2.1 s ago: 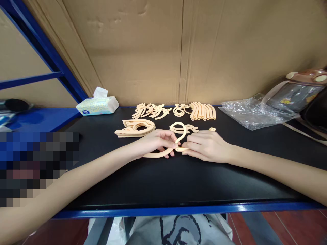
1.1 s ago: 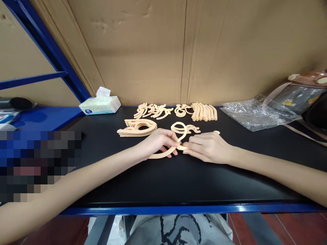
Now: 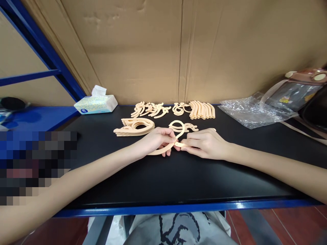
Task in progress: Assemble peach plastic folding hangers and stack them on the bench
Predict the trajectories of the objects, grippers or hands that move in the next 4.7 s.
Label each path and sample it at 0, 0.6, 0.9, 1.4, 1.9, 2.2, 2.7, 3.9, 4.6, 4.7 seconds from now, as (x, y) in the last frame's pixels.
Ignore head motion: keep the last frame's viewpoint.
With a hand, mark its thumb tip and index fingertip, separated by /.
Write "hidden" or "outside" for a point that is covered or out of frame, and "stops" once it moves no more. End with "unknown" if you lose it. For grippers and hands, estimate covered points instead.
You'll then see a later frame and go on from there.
peach folding hanger body with hook: (177, 142) (179, 140) (179, 141) (179, 139) (180, 139) (185, 138) stops
left hand: (177, 142)/(174, 143) (180, 143)/(174, 147) (179, 145)/(172, 149) (180, 143)/(172, 147) (180, 145)/(173, 147) (179, 152)/(175, 149) (179, 153)/(178, 150) (182, 150)/(184, 145) (170, 135)/(177, 133) (169, 135)/(176, 131)
right hand: (183, 147)/(185, 146) (185, 146)/(185, 144) (185, 147)/(184, 145) (185, 142)/(188, 137) (183, 144)/(180, 134) (187, 134)/(184, 136) (187, 134)/(187, 137) (192, 134)/(186, 141) (191, 134)/(189, 141) (192, 134)/(190, 140)

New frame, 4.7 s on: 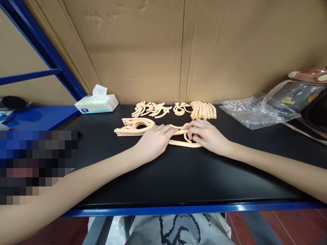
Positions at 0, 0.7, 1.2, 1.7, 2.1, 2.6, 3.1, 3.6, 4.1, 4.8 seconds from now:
left hand: (170, 135)/(177, 132) (169, 134)/(174, 130) (169, 136)/(173, 135) (169, 135)/(172, 135) (170, 135)/(172, 135) (171, 135)/(174, 133) (170, 136)/(174, 134) (171, 137)/(174, 133) (169, 131)/(170, 133) (165, 133)/(177, 130)
right hand: (193, 134)/(191, 141) (198, 132)/(193, 138) (199, 131)/(193, 136) (199, 131)/(193, 136) (197, 132)/(192, 137) (192, 133)/(189, 135) (184, 144)/(188, 141) (186, 140)/(190, 140) (188, 136)/(192, 138) (186, 138)/(191, 140)

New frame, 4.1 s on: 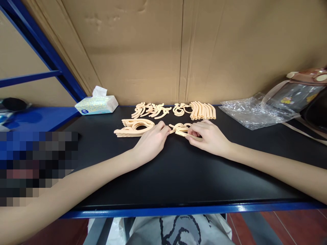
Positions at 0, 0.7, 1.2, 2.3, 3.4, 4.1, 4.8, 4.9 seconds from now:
small curved peach hanger extension: (178, 129) (178, 129) (180, 134) (179, 136) (177, 136) (175, 131) (173, 128) (173, 128)
left hand: (169, 132)/(169, 134) (165, 134)/(177, 131) (161, 138)/(177, 137) (170, 139)/(174, 139) (170, 139)/(174, 139) (171, 132)/(170, 135) stops
right hand: (188, 136)/(192, 138) (186, 139)/(191, 140) (185, 142)/(190, 142) (186, 142)/(189, 142) (186, 145)/(188, 145) (187, 142)/(190, 142) (189, 139)/(192, 142) (189, 139)/(192, 141)

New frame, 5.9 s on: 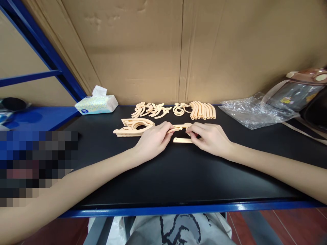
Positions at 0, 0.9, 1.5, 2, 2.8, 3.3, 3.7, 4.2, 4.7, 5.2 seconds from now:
peach folding hanger body with hook: (190, 135) (198, 142) (198, 142) (197, 141) (195, 134) (199, 126) (200, 125) (198, 128) (195, 133) (194, 133)
small curved peach hanger extension: (174, 129) (175, 132) (175, 138) (173, 142) (172, 142) (171, 143) (171, 140) (171, 142) (173, 144) (174, 144)
left hand: (173, 132)/(172, 134) (174, 135)/(174, 139) (178, 139)/(173, 143) (177, 144)/(172, 145) (176, 144)/(172, 145) (176, 144)/(172, 145) (174, 141)/(169, 145) (172, 143)/(168, 147) (181, 148)/(170, 146) (181, 148)/(170, 148)
right hand: (193, 133)/(188, 134) (193, 132)/(191, 132) (189, 154)/(191, 149) (193, 157)/(192, 150) (189, 145)/(189, 144) (188, 142)/(187, 138) (190, 137)/(190, 135) (188, 142)/(187, 142) (187, 147)/(188, 149) (187, 147)/(185, 146)

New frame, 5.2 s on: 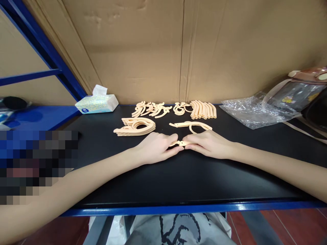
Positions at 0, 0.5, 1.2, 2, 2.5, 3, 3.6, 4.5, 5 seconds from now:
right hand: (187, 146)/(186, 146) (187, 147)/(184, 146) (187, 149)/(183, 146) (187, 150)/(183, 148) (186, 149)/(184, 151) (186, 149)/(184, 152) (185, 149)/(180, 151) (185, 149)/(182, 148) (185, 149)/(184, 148)

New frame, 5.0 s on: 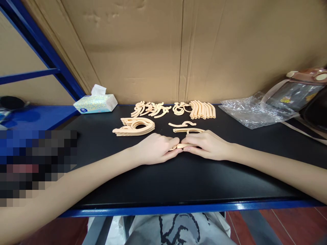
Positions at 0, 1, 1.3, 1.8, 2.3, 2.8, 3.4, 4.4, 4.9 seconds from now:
small curved peach hanger extension: (173, 148) (173, 148) (173, 148) (173, 149) (173, 149) (176, 142) (180, 134) (172, 132) (182, 134)
left hand: (180, 150)/(172, 151) (181, 152)/(170, 151) (180, 152)/(170, 151) (180, 152)/(170, 151) (180, 153)/(170, 151) (173, 152)/(171, 155) (174, 147)/(179, 152) (180, 149)/(183, 137) (180, 150)/(187, 144)
right hand: (185, 149)/(183, 148) (192, 131)/(185, 127) (191, 130)/(187, 126) (193, 128)/(188, 128) (194, 128)/(189, 128) (191, 126)/(189, 126) (194, 123)/(190, 121) (192, 124)/(190, 124) (192, 125)/(189, 124)

